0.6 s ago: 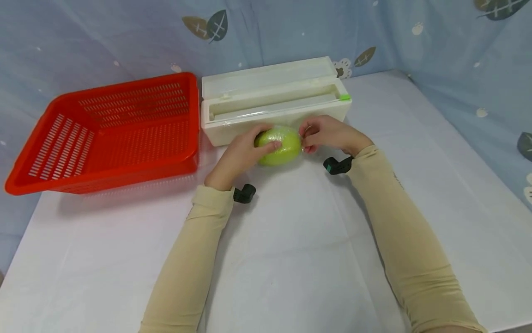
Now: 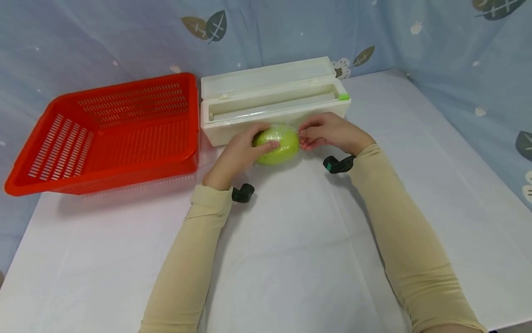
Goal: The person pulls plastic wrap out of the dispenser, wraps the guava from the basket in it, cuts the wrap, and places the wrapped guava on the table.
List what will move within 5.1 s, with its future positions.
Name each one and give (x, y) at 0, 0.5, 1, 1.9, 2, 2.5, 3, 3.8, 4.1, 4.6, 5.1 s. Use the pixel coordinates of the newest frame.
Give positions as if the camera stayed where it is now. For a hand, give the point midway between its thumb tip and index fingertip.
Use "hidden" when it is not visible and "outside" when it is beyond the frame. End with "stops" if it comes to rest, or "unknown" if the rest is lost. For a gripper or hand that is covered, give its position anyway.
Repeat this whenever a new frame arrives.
clear plastic wrap sheet: (281, 137) (282, 137) (282, 138) (281, 137) (280, 138) (281, 138) (280, 138) (262, 138) (255, 137) stops
left hand: (274, 135) (275, 135) (275, 136) (274, 134) (274, 136) (274, 135) (276, 137) (243, 130) (231, 148) (231, 162) (246, 152)
right hand: (299, 134) (299, 136) (300, 137) (300, 139) (299, 139) (299, 137) (291, 125) (272, 133) stops

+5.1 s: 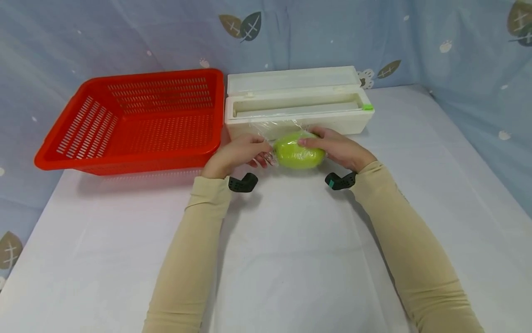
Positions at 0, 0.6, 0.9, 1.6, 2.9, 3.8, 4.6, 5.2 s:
clear plastic wrap sheet: (281, 141) (285, 140) (284, 139) (290, 139) (296, 143) stops
left hand: (269, 152) (277, 152) (275, 155) (287, 147) (288, 138) (293, 137) (298, 146) (295, 144)

